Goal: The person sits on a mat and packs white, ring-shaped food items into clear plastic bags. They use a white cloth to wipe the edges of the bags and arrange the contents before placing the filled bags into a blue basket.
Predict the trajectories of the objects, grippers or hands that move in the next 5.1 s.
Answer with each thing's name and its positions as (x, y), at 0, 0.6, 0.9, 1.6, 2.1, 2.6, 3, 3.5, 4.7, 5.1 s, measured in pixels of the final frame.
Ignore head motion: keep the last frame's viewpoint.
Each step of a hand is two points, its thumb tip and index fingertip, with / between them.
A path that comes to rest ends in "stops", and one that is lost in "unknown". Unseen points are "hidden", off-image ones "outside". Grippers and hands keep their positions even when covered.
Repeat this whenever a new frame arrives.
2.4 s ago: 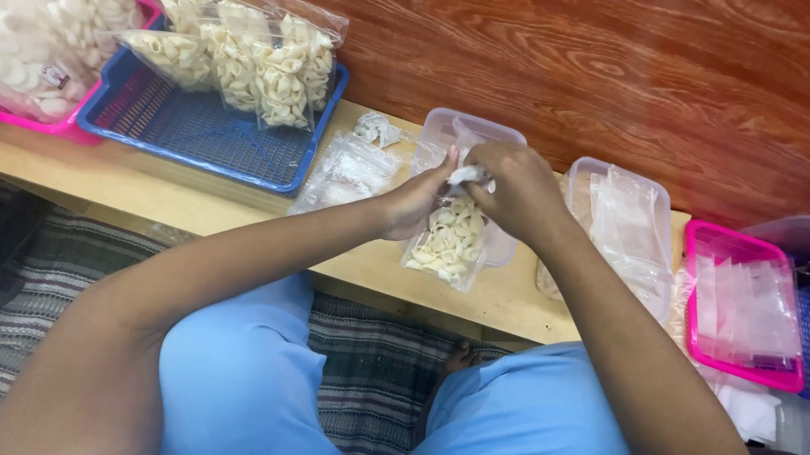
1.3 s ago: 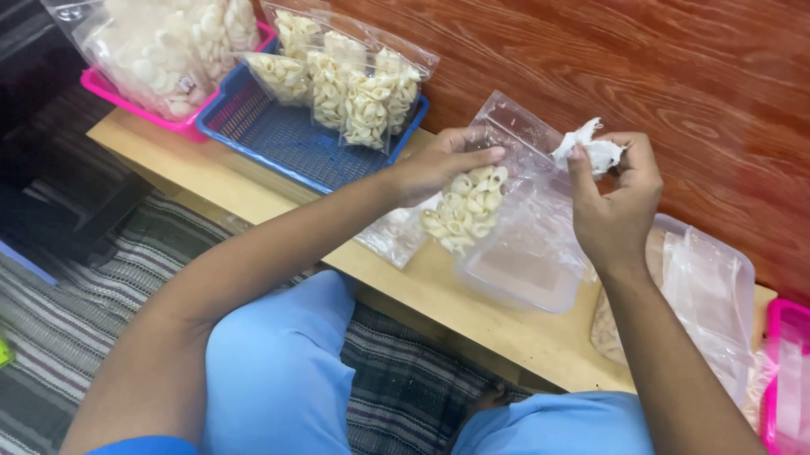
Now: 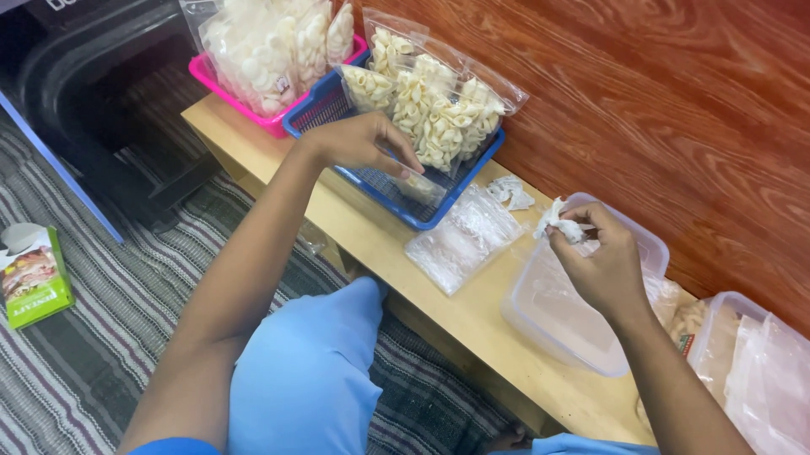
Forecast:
crumpled white cloth: (561, 225) (542, 218) (546, 222) (551, 227) (573, 222) (649, 265) (697, 265) (705, 262) (773, 248) (730, 252)
clear bag of white rings: (448, 128) (448, 128) (448, 128) (458, 131) (488, 137) (561, 236) (605, 273) (621, 292) (626, 267) (647, 273)
left hand: (412, 181)/(425, 170) (397, 196)/(425, 182) (432, 200)/(452, 159) (460, 87)/(455, 88) (501, 87)/(502, 102) (584, 175)/(578, 189) (649, 223)/(643, 219) (659, 211)/(655, 229) (655, 220)/(695, 211) (708, 187)/(697, 241)
right hand: (551, 237)/(560, 221) (531, 227)/(538, 215) (531, 229)/(539, 216) (536, 229)/(540, 223) (566, 227)/(575, 211) (641, 272)/(650, 258) (680, 257)/(698, 250) (686, 260)/(701, 258) (758, 255)/(784, 238) (712, 249)/(725, 241)

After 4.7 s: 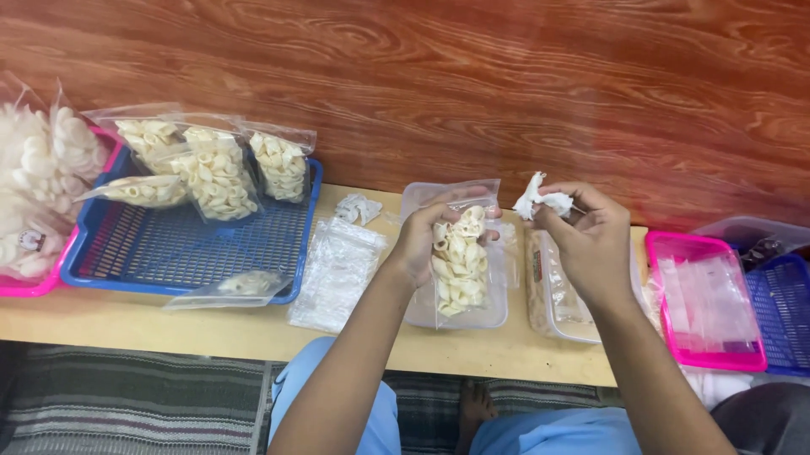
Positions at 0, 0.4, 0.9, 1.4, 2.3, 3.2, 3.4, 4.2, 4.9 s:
crumpled white cloth: (540, 200) (519, 212) (511, 219) (513, 224) (515, 234) (493, 237) (507, 230) (515, 233) (485, 253)
clear bag of white rings: (461, 257) (474, 258) (485, 271) (488, 284) (484, 282) (488, 287) (490, 285) (485, 279) (477, 283)
left hand: (459, 216)/(484, 189) (474, 185)/(496, 214) (488, 199)/(502, 236) (493, 192)/(522, 229) (448, 197)/(461, 210) (488, 204)/(519, 227) (470, 194)/(522, 221) (452, 200)/(516, 228) (453, 197)/(500, 211)
right hand: (535, 209)/(543, 190) (507, 214)/(512, 205) (509, 224)/(506, 217) (484, 249)/(475, 237) (521, 243)/(513, 231) (504, 256)/(488, 241) (507, 254)/(494, 237) (519, 244)/(511, 233) (474, 260)/(467, 253)

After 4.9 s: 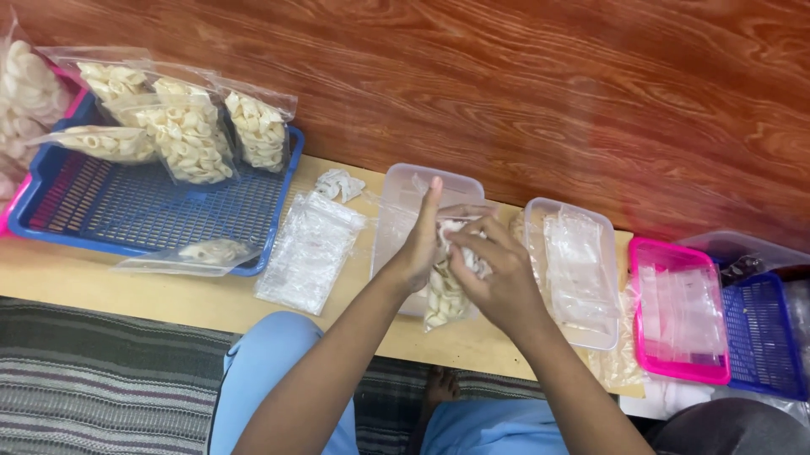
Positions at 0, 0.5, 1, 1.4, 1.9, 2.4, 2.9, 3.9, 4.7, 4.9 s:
crumpled white cloth: (463, 243) (451, 247) (466, 234) (484, 233) (491, 239) (487, 263) (492, 251) (493, 255) (493, 275) (497, 263)
clear bag of white rings: (451, 273) (439, 265) (445, 268) (449, 264) (449, 263) (447, 258) (449, 260) (447, 251) (445, 244) (450, 251)
left hand: (435, 180)/(485, 200) (424, 170)/(481, 201) (435, 177)/(462, 202) (436, 182)/(457, 204) (459, 173)/(448, 209) (441, 173)/(451, 203) (440, 173)/(452, 202) (420, 173)/(475, 205) (409, 163)/(472, 188) (423, 175)/(478, 199)
right hand: (451, 249)/(445, 240) (446, 259)/(433, 255) (466, 241)/(455, 235) (485, 237)/(474, 229) (483, 240)/(475, 233) (464, 261)/(461, 254) (474, 247)/(473, 242) (470, 259)/(471, 256) (474, 276)/(469, 273) (476, 258)/(471, 256)

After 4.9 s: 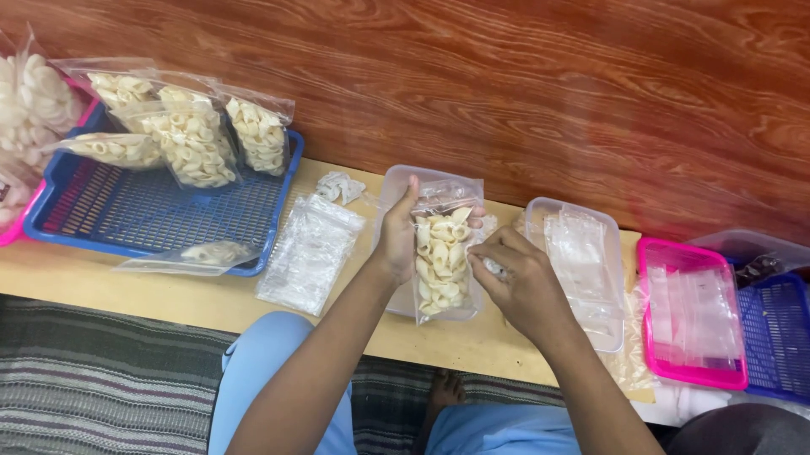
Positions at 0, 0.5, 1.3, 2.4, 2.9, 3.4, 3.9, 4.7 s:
crumpled white cloth: (491, 263) (486, 283) (479, 281) (449, 246) (454, 248) (466, 249) (475, 261) (479, 292)
clear bag of white rings: (443, 252) (436, 246) (437, 248) (436, 270) (439, 276) (457, 288) (456, 296) (457, 300)
left hand: (414, 175)/(471, 199) (403, 167)/(463, 189) (407, 171)/(459, 194) (446, 185)/(469, 212) (445, 194)/(459, 215) (448, 187)/(484, 218) (460, 200)/(493, 216) (441, 201)/(447, 207)
right hand: (469, 258)/(465, 256) (467, 287)/(465, 287) (463, 283)/(457, 276) (456, 270)/(431, 255) (447, 268)/(430, 247) (452, 256)/(439, 243) (455, 267)/(443, 254) (464, 309)/(446, 298)

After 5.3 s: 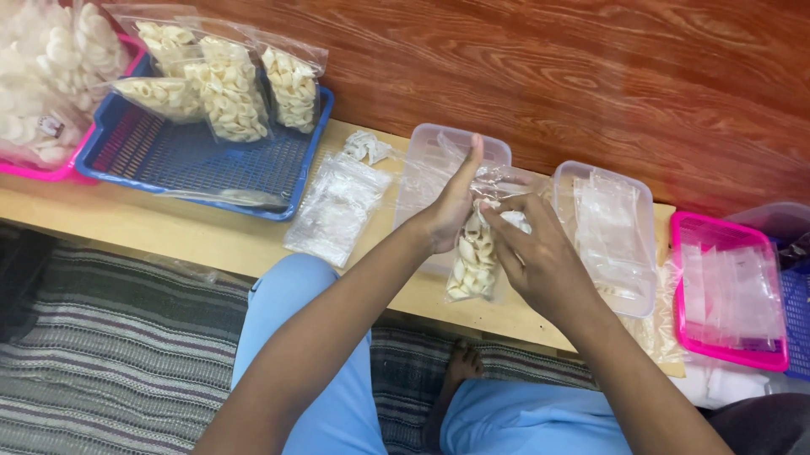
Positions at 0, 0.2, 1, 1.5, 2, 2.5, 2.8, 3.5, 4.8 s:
crumpled white cloth: (511, 221) (487, 237) (482, 216) (468, 228) (447, 254) (463, 228) (450, 253) hidden (474, 223)
clear bag of white rings: (477, 244) (471, 231) (448, 250) (441, 257) (450, 234) (449, 249) (450, 240) (449, 229) (438, 240)
left hand: (470, 128)/(533, 176) (452, 122)/(519, 169) (432, 138)/(481, 147) (430, 146)/(472, 177) (427, 135)/(489, 178) (441, 153)/(473, 180) (433, 147)/(494, 191) (422, 141)/(485, 181) (423, 137)/(483, 179)
right hand: (498, 234)/(480, 215) (481, 252)/(459, 239) (463, 238)/(452, 209) (458, 254)/(444, 234) (447, 272)/(427, 261) (451, 249)/(443, 239) (441, 272)/(429, 265) (438, 296)/(422, 287) (466, 244)/(453, 226)

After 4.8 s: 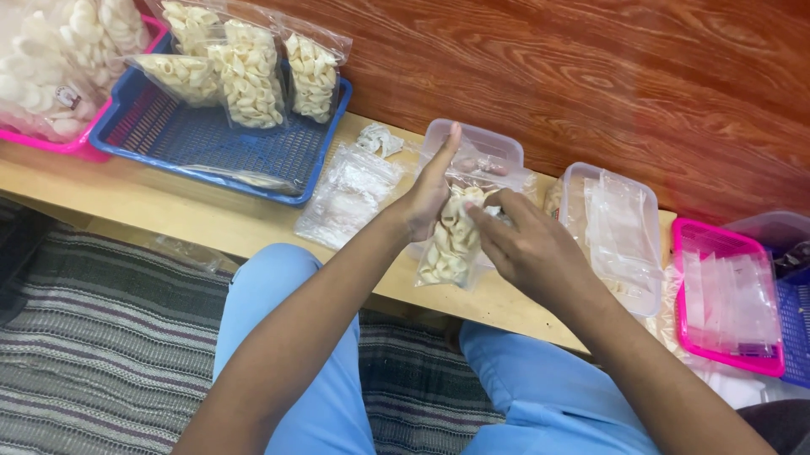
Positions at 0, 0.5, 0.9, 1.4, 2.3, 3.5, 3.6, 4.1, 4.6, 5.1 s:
crumpled white cloth: (494, 211) (498, 211) (489, 231) (503, 236) (593, 205) (489, 188) (495, 191) (489, 210) (473, 228) (465, 234)
clear bag of white rings: (457, 227) (462, 232) (450, 242) (457, 254) (520, 262) (468, 209) (467, 211) (464, 217) (459, 208) (472, 209)
left hand: (450, 121)/(502, 170) (472, 144)/(519, 202) (469, 149)/(514, 209) (504, 212)/(506, 222) (613, 188)/(591, 216) (486, 150)/(510, 185) (489, 161)/(511, 188) (484, 166)/(497, 203) (481, 175)/(486, 198) (460, 175)/(467, 188)
right hand: (485, 232)/(472, 214) (491, 218)/(480, 206) (472, 239)/(459, 230) (499, 266)/(486, 248) (571, 223)/(585, 184) (479, 194)/(480, 179) (485, 192)/(487, 177) (475, 210)/(477, 199) (460, 240)/(461, 214) (462, 245)/(457, 231)

